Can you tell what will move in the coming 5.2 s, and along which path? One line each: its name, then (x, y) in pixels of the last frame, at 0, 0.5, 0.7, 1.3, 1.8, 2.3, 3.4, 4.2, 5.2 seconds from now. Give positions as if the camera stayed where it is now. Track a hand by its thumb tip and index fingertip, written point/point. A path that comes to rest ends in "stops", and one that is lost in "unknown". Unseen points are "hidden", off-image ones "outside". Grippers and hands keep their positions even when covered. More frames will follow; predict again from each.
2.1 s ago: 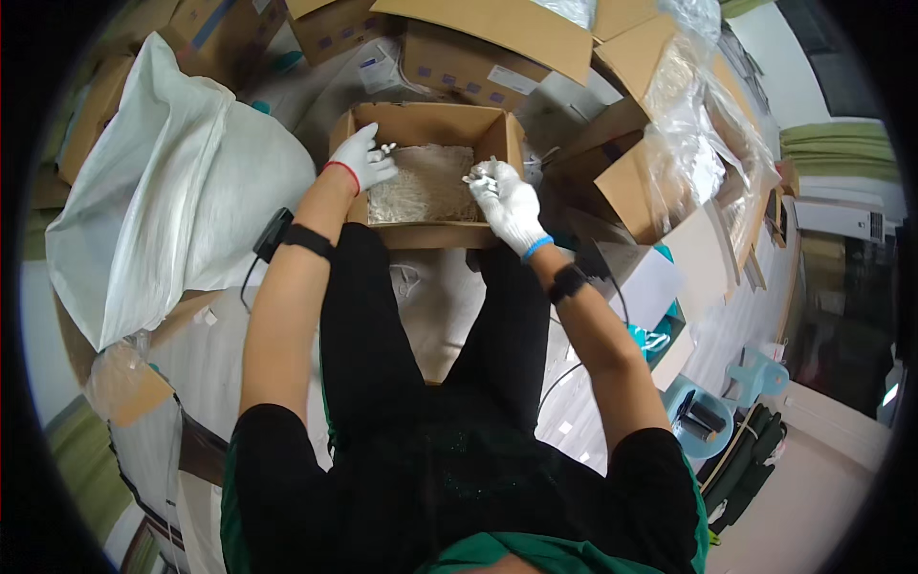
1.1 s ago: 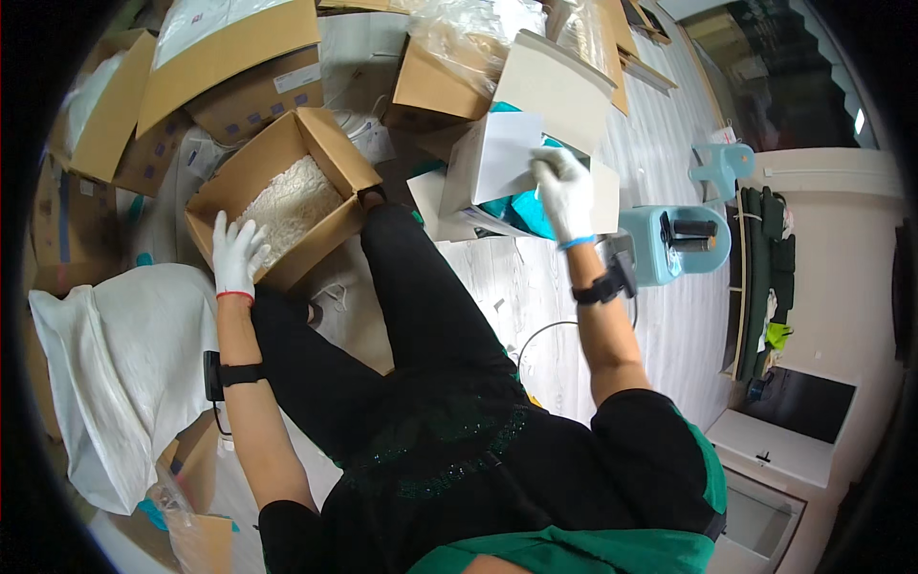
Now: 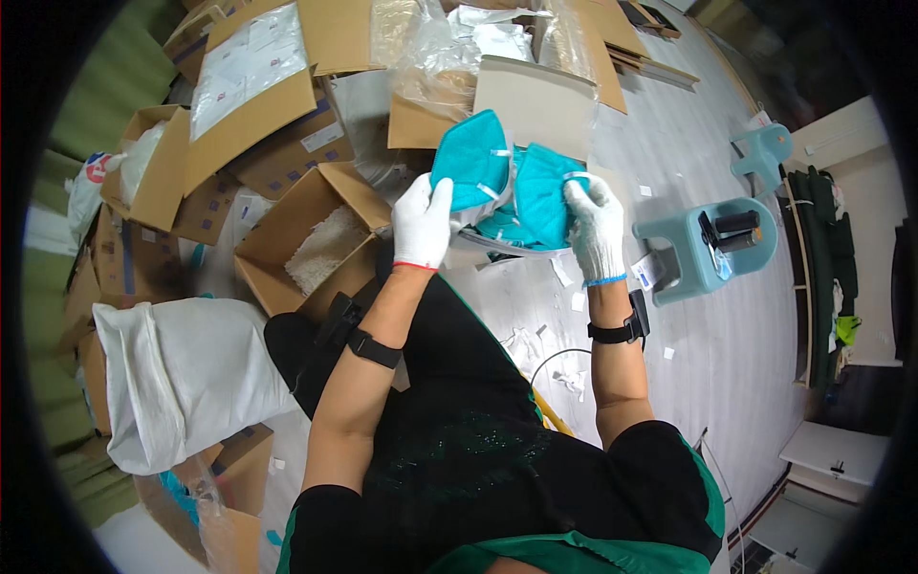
teal face masks: (505, 175) (438, 182) (394, 158) (353, 192) (327, 190) (294, 269) (284, 268) hidden hidden
bundle of white elastic straps: hidden hidden hidden hidden hidden (362, 353) (320, 227) (283, 232) (325, 251)
left hand: (448, 181)/(456, 183) (442, 198)/(434, 193) (385, 185)/(373, 172) (317, 191)/(336, 184) (344, 183)/(339, 178) (302, 249)/(314, 278) (305, 247)/(309, 255) (133, 356)/(115, 345) (279, 281)/(281, 232)
right hand: (567, 187)/(567, 178) (467, 218)/(464, 211) (451, 231)/(450, 219) (369, 214)/(369, 202) (372, 160)/(385, 169) (337, 208)/(318, 188) (310, 187)/(318, 192) (258, 181)/(253, 193) (270, 186)/(306, 252)

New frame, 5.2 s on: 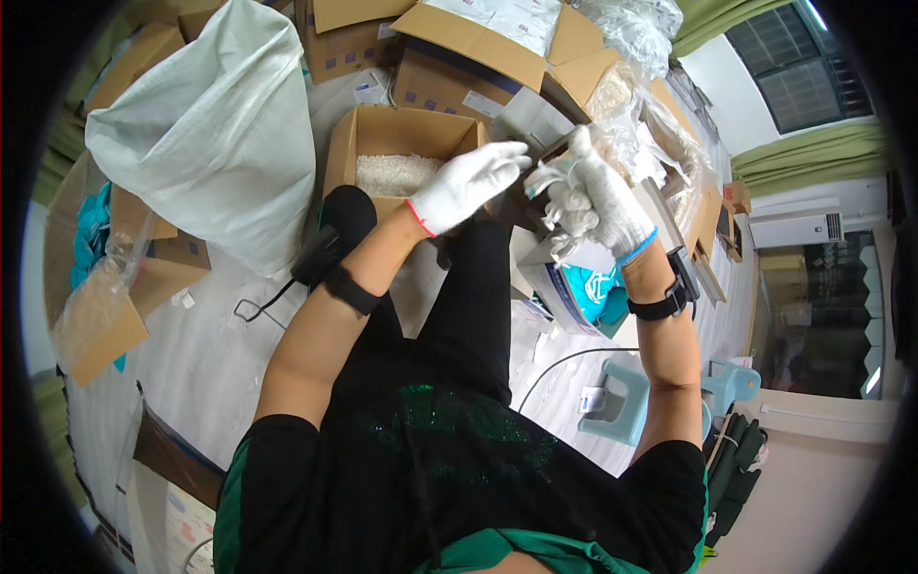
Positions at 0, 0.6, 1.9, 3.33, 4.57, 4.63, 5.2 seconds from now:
bundle of white elastic straps: (562, 198) (541, 237) (542, 258) (566, 215) (415, 183) hidden hidden
left hand: (517, 177)/(526, 150) (535, 253)/(522, 261) (528, 231)/(536, 285) (393, 161)/(379, 180) (411, 167)/(414, 170) (407, 168)/(408, 166) (456, 203)/(455, 200)
right hand: (579, 130)/(547, 183) (530, 226)/(539, 227) (601, 180)/(595, 203) (562, 234)/(569, 251) (488, 194)/(493, 178) (519, 205)/(523, 194) (583, 280)/(595, 279)

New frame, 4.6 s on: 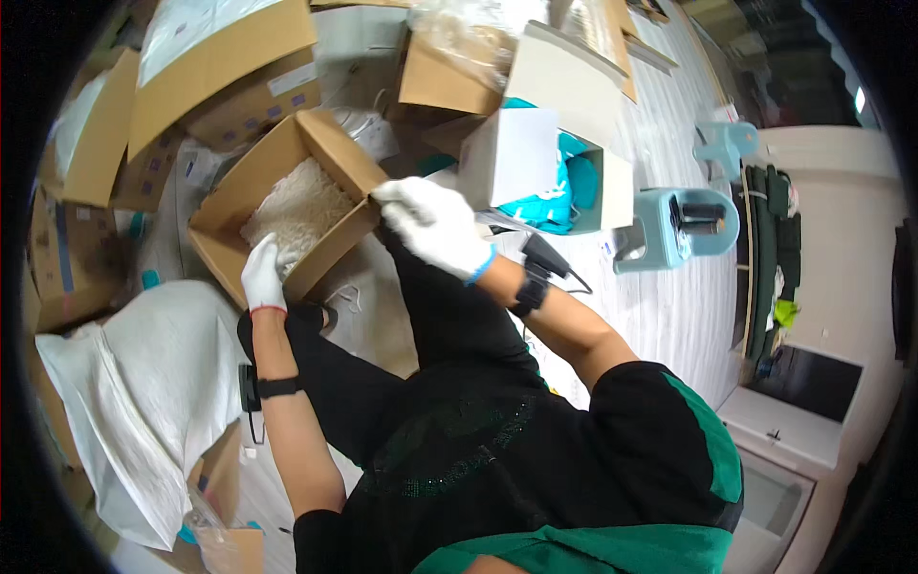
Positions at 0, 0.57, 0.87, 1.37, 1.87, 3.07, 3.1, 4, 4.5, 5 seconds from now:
teal face masks: hidden hidden (525, 197) (573, 184) (596, 179) (601, 167) (600, 167) (613, 155) (593, 136) (609, 134)
left hand: (273, 244)/(274, 234) (338, 250)/(338, 237) (376, 248)/(379, 237) (433, 258)/(433, 249) (565, 167)/(546, 172) (582, 119)/(570, 107) (580, 120)/(568, 108) (566, 131)/(549, 119) (575, 147)/(564, 127) (598, 139)/(576, 102)
right hand: (399, 206)/(393, 187) (532, 194)/(545, 179) (525, 210)/(529, 194) (584, 197)/(585, 194) (612, 198)/(604, 186) (644, 184)/(639, 171) (644, 184)/(641, 171) (640, 185)/(636, 176) (564, 217)/(555, 198) (613, 168)/(594, 144)

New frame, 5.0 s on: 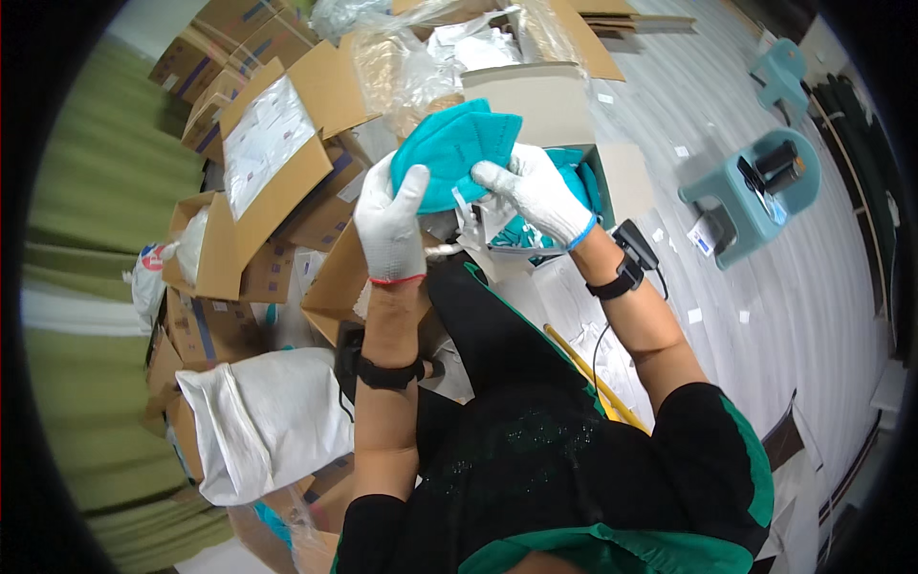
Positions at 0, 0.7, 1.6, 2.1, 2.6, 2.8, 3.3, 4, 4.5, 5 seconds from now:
teal face masks: (453, 152) (418, 203) (353, 266) (324, 305) (378, 347) (227, 416) hidden hidden hidden hidden
bundle of white elastic straps: hidden hidden (389, 347) (381, 379) (408, 241) (405, 227) (324, 312) (337, 337) (399, 483) (404, 340)
left hand: (418, 170)/(412, 151) (433, 205)/(447, 206) (313, 313)/(339, 295) (302, 311)/(312, 319) (374, 349)/(369, 337) (244, 426)/(237, 415) (232, 403)/(213, 389) (360, 352)/(373, 358) (367, 498)/(373, 496) (385, 309)/(414, 306)
right hand: (476, 174)/(461, 164) (461, 128)/(457, 136) (367, 274)/(366, 260) (348, 330)/(359, 343) (381, 203)/(385, 212) (379, 197)/(381, 210) (277, 259)/(279, 285) (318, 333)/(331, 330) (404, 487)/(410, 471) (314, 246)/(330, 276)

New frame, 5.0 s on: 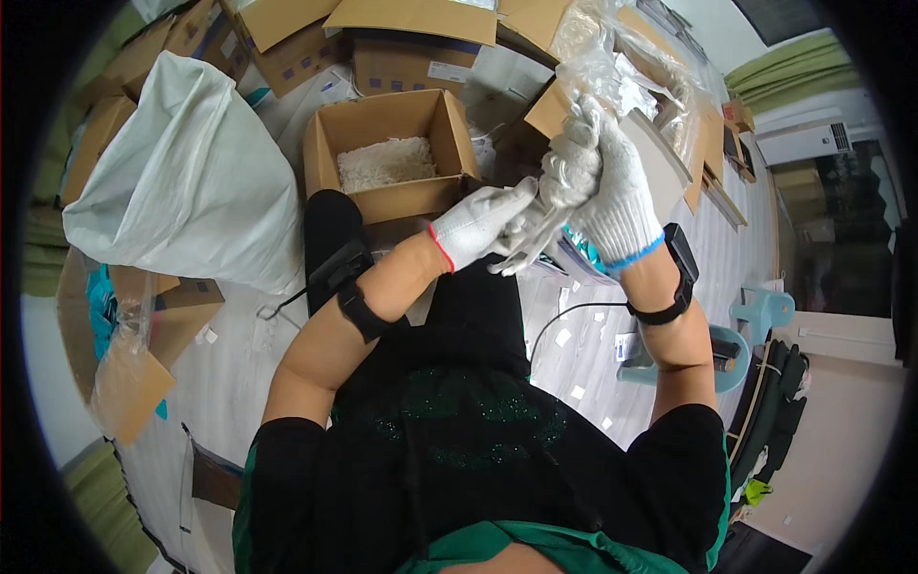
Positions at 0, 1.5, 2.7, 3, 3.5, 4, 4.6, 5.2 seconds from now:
teal face masks: hidden hidden hidden (609, 237) (632, 240) (606, 216) (605, 178) (578, 137)
bundle of white elastic straps: (536, 230) (386, 142) hidden hidden hidden hidden hidden hidden
left hand: (520, 190)/(537, 210) (348, 121)/(345, 136) (394, 157)/(381, 143) (425, 164)/(414, 155) (497, 192)/(498, 190) (584, 213)/(584, 205) (564, 146)/(570, 132) (564, 138)/(560, 125)
right hand: (595, 105)/(598, 139) (427, 142)/(432, 138) (574, 185)/(569, 188) (589, 246)/(616, 245) (652, 250)/(644, 251) (616, 238)/(605, 237) (616, 227)/(608, 215) (598, 213)/(593, 219)

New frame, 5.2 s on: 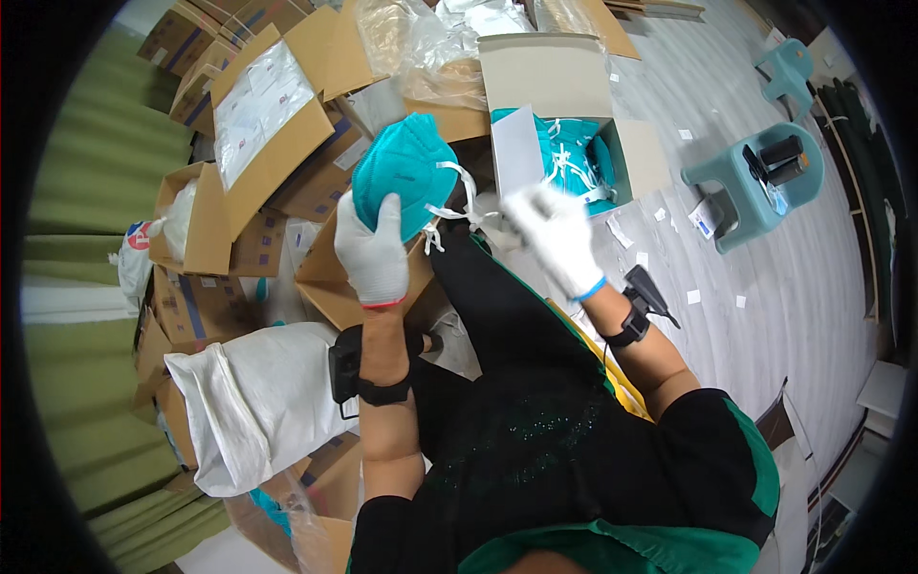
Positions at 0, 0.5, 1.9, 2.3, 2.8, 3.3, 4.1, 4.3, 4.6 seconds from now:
teal face masks: (406, 175) (411, 181) (390, 289) (429, 324) (413, 291) (167, 436) hidden hidden hidden
bundle of white elastic straps: hidden hidden (431, 386) (392, 286) (358, 322) (353, 341) (315, 344) (292, 323) (330, 321)
left hand: (394, 195)/(383, 185) (411, 195)/(408, 173) (402, 278)/(397, 324) (393, 261)/(398, 280) (352, 307)/(368, 316) (357, 328)/(363, 332) (271, 314)/(288, 301) (278, 304)/(287, 293) (285, 284)/(298, 276)
right hand: (499, 205)/(507, 207) (438, 175)/(453, 199) (439, 280)/(414, 240) (406, 314)/(438, 303) (411, 277)/(420, 286) (162, 420)/(191, 405) (233, 331)/(242, 305) (255, 324)/(259, 283) (275, 303)/(311, 310)

